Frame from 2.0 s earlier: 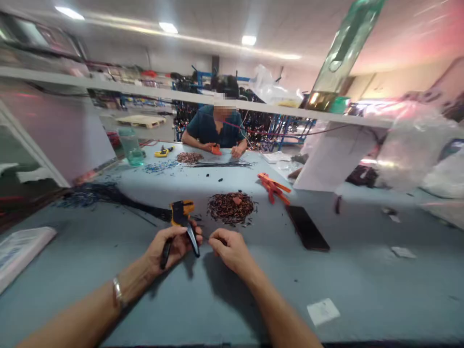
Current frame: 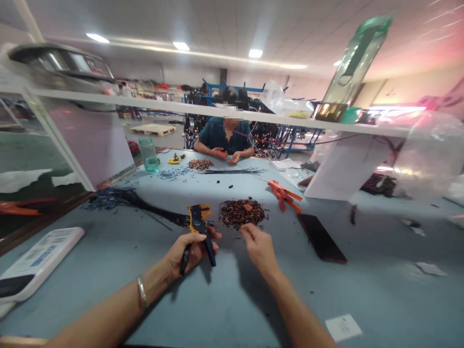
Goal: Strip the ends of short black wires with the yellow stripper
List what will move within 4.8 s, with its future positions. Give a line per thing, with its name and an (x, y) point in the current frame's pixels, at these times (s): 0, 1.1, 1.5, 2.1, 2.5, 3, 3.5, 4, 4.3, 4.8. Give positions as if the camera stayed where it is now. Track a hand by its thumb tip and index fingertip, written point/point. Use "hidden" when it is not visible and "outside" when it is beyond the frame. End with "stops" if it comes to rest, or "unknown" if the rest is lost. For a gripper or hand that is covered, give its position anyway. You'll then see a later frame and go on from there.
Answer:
yellow and black wire stripper: (198, 229) (206, 237) (202, 232) (208, 240) (213, 250) (212, 251) (211, 251) stops
left hand: (207, 238)/(213, 231) (210, 257)/(221, 246) (206, 242)/(216, 237) (206, 257)/(222, 249) (208, 268)/(226, 260) (207, 273)/(226, 261) (205, 278)/(227, 263) (209, 275)/(227, 266) (210, 275)/(224, 269) (216, 277)/(219, 277)

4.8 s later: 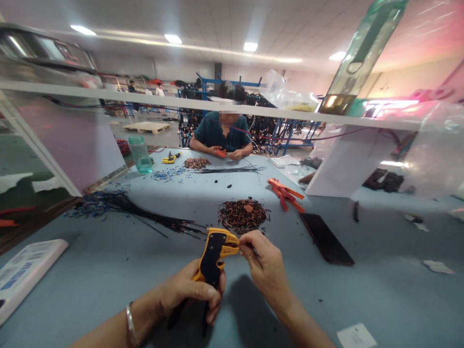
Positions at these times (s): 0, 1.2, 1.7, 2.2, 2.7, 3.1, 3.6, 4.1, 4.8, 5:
yellow and black wire stripper: (210, 268) (207, 260) (181, 233) (209, 258) (213, 265) (214, 267) (215, 265) (220, 275) (226, 279) (221, 265)
short black wire: (239, 245) (238, 241) (262, 226) (245, 234) (240, 241) (238, 243) (243, 241) (237, 253) (242, 253) (253, 232)
left hand: (218, 296)/(220, 294) (221, 275)/(212, 273) (199, 244)/(194, 243) (217, 280)/(225, 269) (221, 294)/(230, 278) (223, 299)/(231, 282) (217, 300)/(231, 280) (213, 298)/(237, 288) (214, 310)/(244, 289) (211, 304)/(236, 269)
right hand: (243, 243)/(239, 250) (245, 240)/(236, 245) (265, 228)/(258, 230) (251, 235)/(246, 238) (245, 241)/(241, 248) (242, 246)/(238, 251) (247, 243)/(242, 248) (240, 251)/(240, 256) (241, 252)/(243, 258) (256, 234)/(254, 238)

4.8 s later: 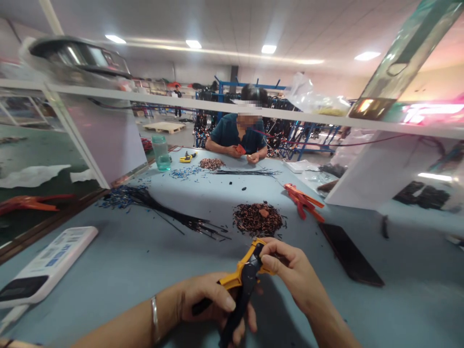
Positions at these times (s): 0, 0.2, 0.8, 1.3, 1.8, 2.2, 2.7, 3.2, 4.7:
yellow and black wire stripper: (245, 281) (239, 266) (232, 250) (235, 256) (236, 256) (236, 257) (233, 257) (215, 234) (234, 256)
short black wire: (261, 257) (273, 237) (272, 237) (253, 251) (252, 255) (251, 255) (248, 254) (255, 242) (263, 238)
left hand: (233, 311)/(263, 294) (229, 304)/(253, 273) (226, 293)/(245, 252) (231, 298)/(250, 267) (234, 298)/(247, 277) (247, 291)/(245, 280) (246, 284)/(236, 281) (224, 248)/(228, 238) (226, 293)/(248, 261)
right hand: (260, 256)/(262, 263) (276, 239)/(273, 243) (277, 239)/(272, 241) (261, 252)/(255, 260) (259, 256)/(254, 268) (258, 256)/(253, 268) (256, 257)/(250, 265) (262, 244)/(259, 250) (270, 243)/(264, 240)

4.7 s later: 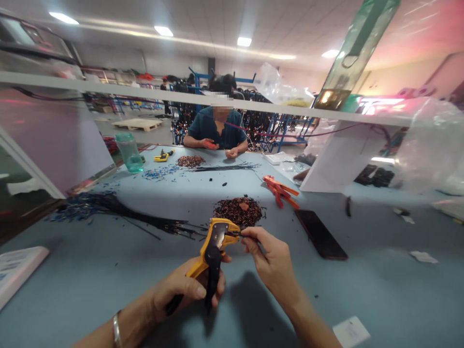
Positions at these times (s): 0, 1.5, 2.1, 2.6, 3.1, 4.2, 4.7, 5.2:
yellow and black wire stripper: (212, 257) (212, 256) (212, 259) (211, 259) (212, 260) (209, 259) (207, 258) (193, 238)
short black wire: (240, 235) (237, 235) (238, 237) (238, 237) (239, 238) (239, 239) (239, 237) (253, 226)
left hand: (203, 298)/(227, 259) (204, 298)/(227, 259) (200, 299)/(226, 263) (201, 298)/(225, 262) (202, 300)/(226, 265) (218, 281)/(213, 282) (215, 277)/(214, 279) (202, 253)/(207, 244)
right hand: (247, 238)/(241, 237) (245, 236)/(236, 236) (246, 239)/(238, 240) (247, 237)/(238, 239) (245, 237)/(237, 240) (245, 239)/(238, 246) (247, 237)/(238, 247) (257, 227)/(251, 230)

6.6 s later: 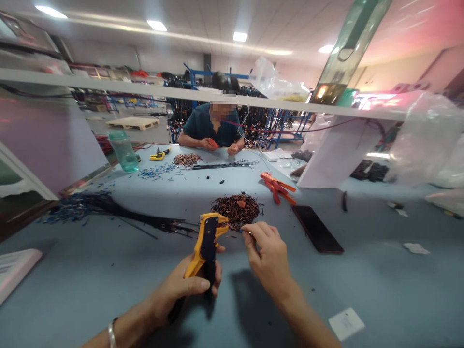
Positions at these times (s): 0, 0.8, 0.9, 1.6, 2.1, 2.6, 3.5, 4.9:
yellow and black wire stripper: (207, 250) (214, 256) (213, 257) (212, 258) (211, 259) (210, 263) (183, 235) (185, 237)
short black wire: (241, 230) (237, 230) (238, 230) (228, 243) (222, 250) (221, 252) (236, 236) (229, 241)
left hand: (209, 283)/(221, 249) (213, 297)/(228, 259) (213, 296)/(228, 259) (211, 302)/(227, 265) (216, 297)/(223, 289) (224, 288)/(219, 283) (195, 249)/(201, 238) (189, 253)/(200, 243)
right hand: (247, 231)/(240, 232) (247, 237)/(235, 233) (247, 236)/(237, 232) (233, 242)/(232, 252) (227, 249)/(226, 260) (227, 250)/(224, 262) (241, 235)/(237, 238) (234, 244)/(231, 249)

